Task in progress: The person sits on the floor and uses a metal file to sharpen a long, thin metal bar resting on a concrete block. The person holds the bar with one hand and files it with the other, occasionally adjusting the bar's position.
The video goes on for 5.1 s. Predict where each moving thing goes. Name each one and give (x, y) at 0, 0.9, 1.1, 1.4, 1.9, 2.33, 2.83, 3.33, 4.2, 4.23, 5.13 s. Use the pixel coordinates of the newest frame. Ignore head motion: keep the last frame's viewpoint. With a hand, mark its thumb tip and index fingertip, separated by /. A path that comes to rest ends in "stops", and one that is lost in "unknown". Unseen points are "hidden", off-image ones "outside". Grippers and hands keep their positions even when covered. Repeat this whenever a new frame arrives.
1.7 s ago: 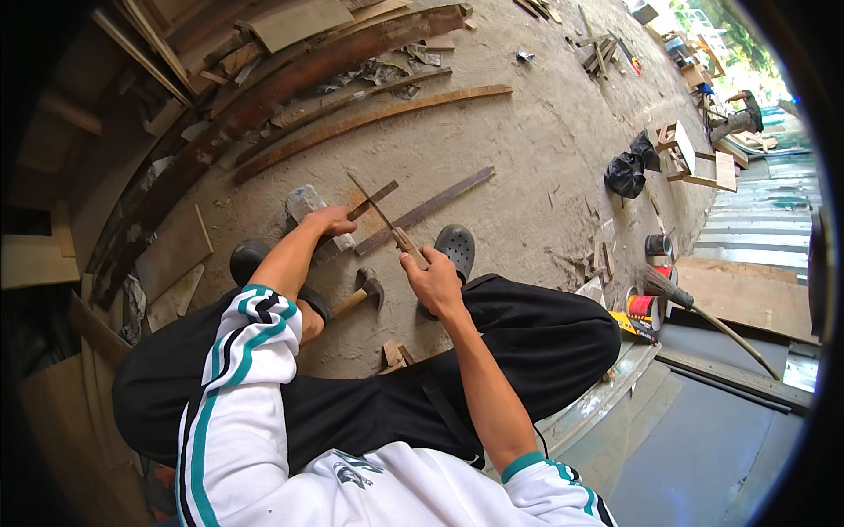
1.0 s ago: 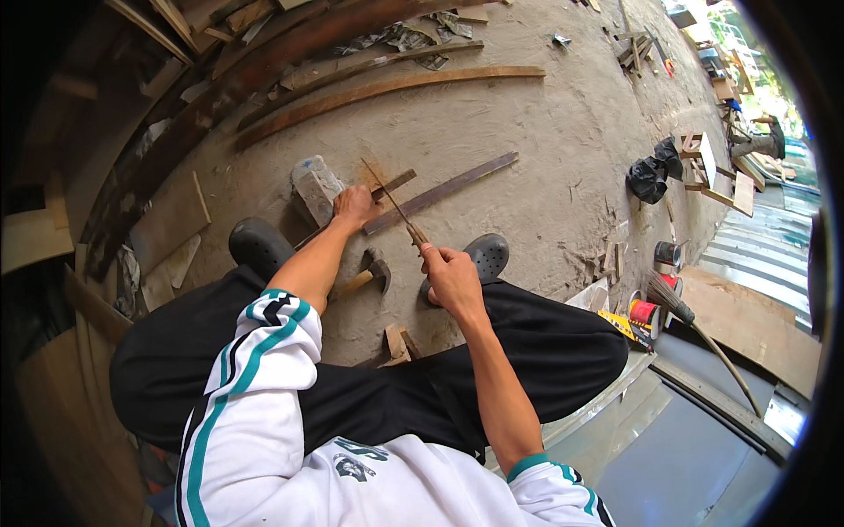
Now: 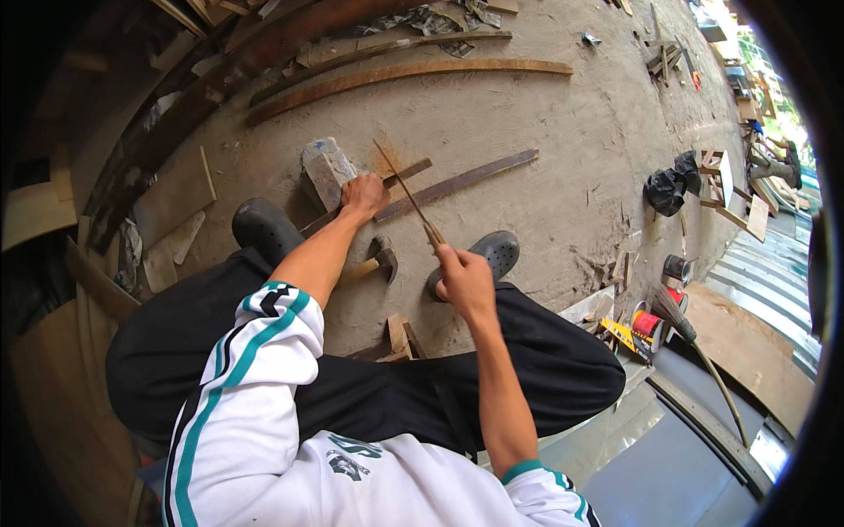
hand saw with wooden handle: (418, 209) (432, 227) (434, 234) (422, 232) (413, 208) (417, 207) (414, 205) (426, 223) (431, 232) (430, 237) (415, 209)
right hand: (443, 250)/(446, 274) (462, 268)/(460, 292) (460, 268)/(456, 292) (443, 259)/(443, 279) (440, 251)/(440, 278) (435, 240)/(439, 268) (444, 247)/(445, 274) (454, 261)/(456, 290) (467, 269)/(469, 297) (461, 272)/(463, 300) (438, 242)/(443, 273)

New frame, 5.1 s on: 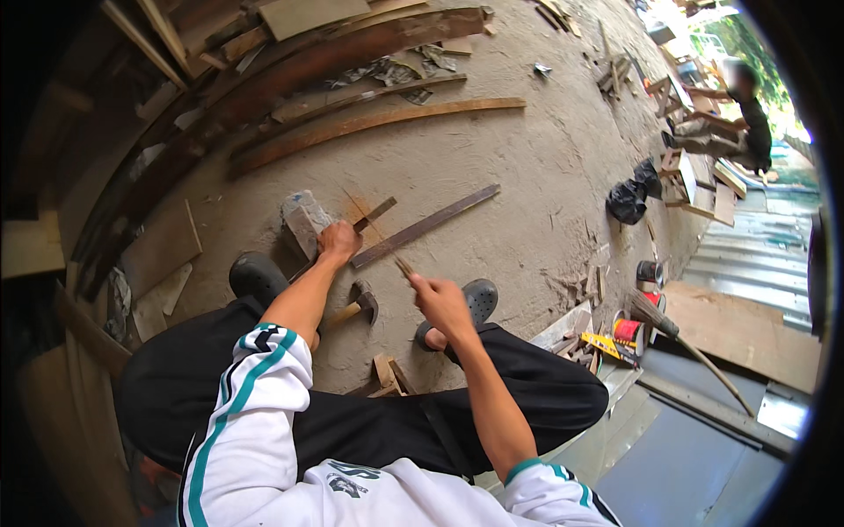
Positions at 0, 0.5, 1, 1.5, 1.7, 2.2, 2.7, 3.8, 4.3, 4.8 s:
hand saw with wooden handle: (390, 250) (402, 260) (396, 262) (393, 250) (379, 231) (377, 225) (380, 222) (377, 238) (388, 258) (386, 255)
thin dark brown strip: (361, 224) (360, 226) (357, 223) (359, 224) (361, 222) (330, 238) (318, 237) (362, 223) stops
left hand: (354, 235)/(345, 235) (354, 239)/(348, 240) (353, 234)/(345, 234) (357, 235)/(346, 236) (357, 238)/(347, 237) (317, 259)/(297, 238) (303, 262)/(301, 249) (364, 238)/(350, 225) (355, 235)/(349, 233) (351, 236)/(345, 234)
right hand: (414, 278)/(421, 307) (434, 286)/(441, 317) (419, 286)/(429, 312) (416, 269)/(424, 295) (396, 252)/(406, 280) (395, 240)/(402, 266) (407, 241)/(411, 267) (396, 263)/(397, 289) (409, 282)/(409, 310) (405, 283)/(409, 310)

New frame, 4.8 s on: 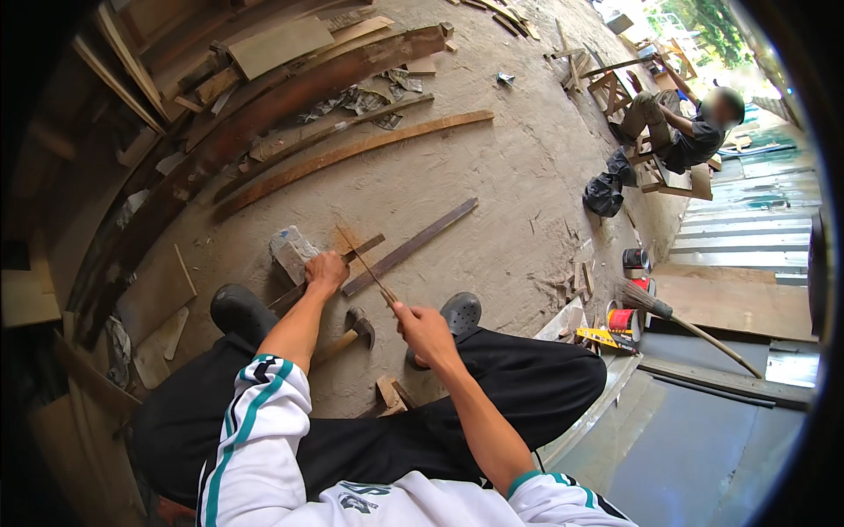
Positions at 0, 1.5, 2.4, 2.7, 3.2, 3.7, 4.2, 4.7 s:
hand saw with wooden handle: (377, 281) (377, 286) (373, 278) (371, 266) (393, 285) (374, 272) stops
right hand: (399, 305)/(405, 331) (394, 310)/(400, 337) (394, 308)/(399, 335) (391, 296)/(395, 325) (417, 300)/(418, 328) (393, 302)/(398, 328) (393, 291)/(395, 317) (397, 298)/(401, 322)

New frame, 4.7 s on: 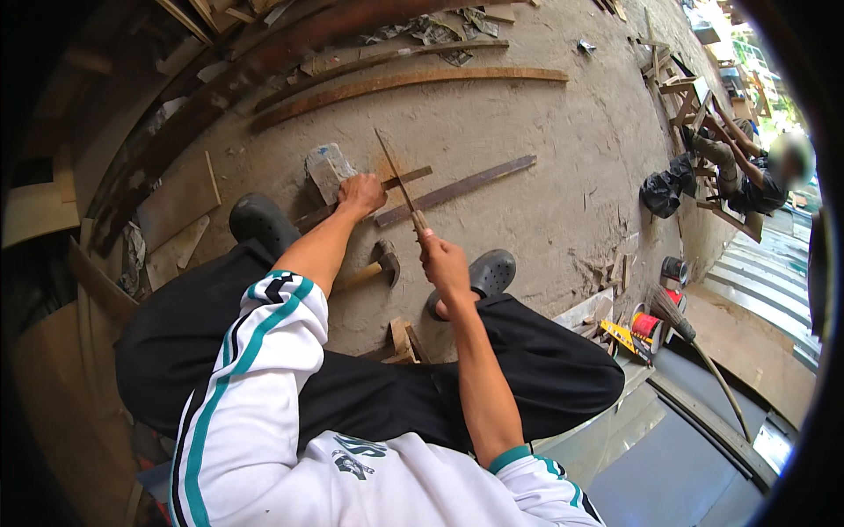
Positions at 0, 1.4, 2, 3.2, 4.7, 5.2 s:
hand saw with wooden handle: (409, 200) (406, 204) (426, 239) (411, 211) (409, 198) (408, 195)
right hand: (430, 238)/(428, 265) (414, 229)/(413, 255) (438, 268)/(435, 296) (430, 250)/(428, 278) (426, 233)/(422, 262) (423, 225)/(422, 255)

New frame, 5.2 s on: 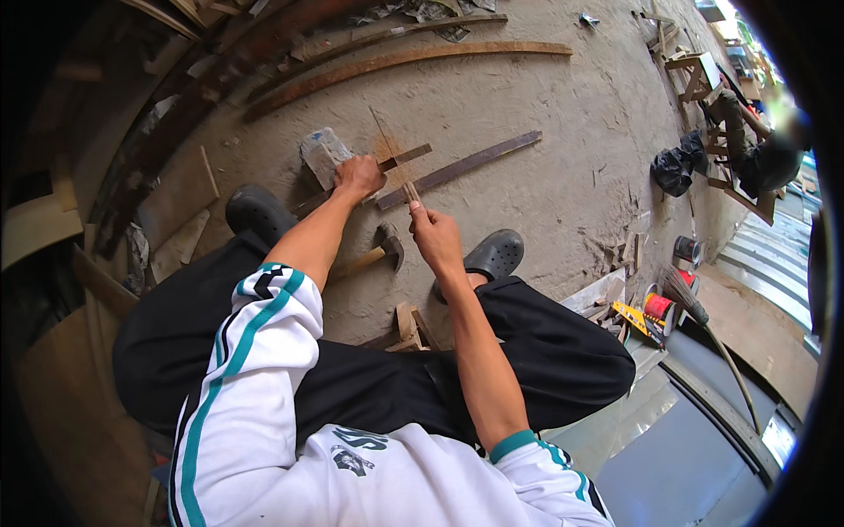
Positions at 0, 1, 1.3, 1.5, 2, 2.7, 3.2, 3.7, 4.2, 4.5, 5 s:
hand saw with wooden handle: (402, 175) (412, 198) (406, 185) (401, 188) (419, 218) (412, 197) (407, 183) (420, 198) (403, 173) (402, 181) (401, 170)
right hand: (419, 206)/(420, 238) (425, 234)/(426, 263) (426, 221)/(424, 248) (422, 226)/(428, 256) (443, 256)/(441, 286) (425, 229)/(423, 254) (421, 222)/(421, 251) (439, 232)/(438, 262) (422, 207)/(422, 237) (424, 215)/(427, 247) (422, 207)/(421, 238)

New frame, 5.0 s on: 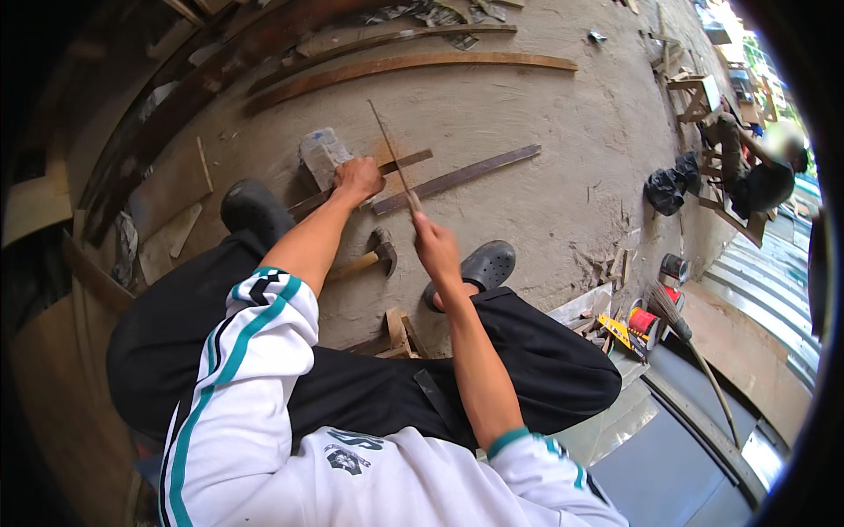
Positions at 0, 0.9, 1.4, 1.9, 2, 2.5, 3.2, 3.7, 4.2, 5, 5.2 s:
hand saw with wooden handle: (402, 178) (407, 217) (406, 188) (407, 187) (409, 213) (421, 241) (412, 210) (406, 188) (408, 191) (425, 258) (405, 187)
right hand: (420, 217)/(417, 247) (431, 250)/(430, 279) (427, 221)/(426, 253) (420, 220)/(418, 251) (426, 246)/(428, 279) (439, 279)/(437, 305) (426, 239)/(425, 271) (418, 226)/(416, 251) (421, 226)/(418, 256) (440, 289)/(439, 320) (424, 221)/(421, 251)

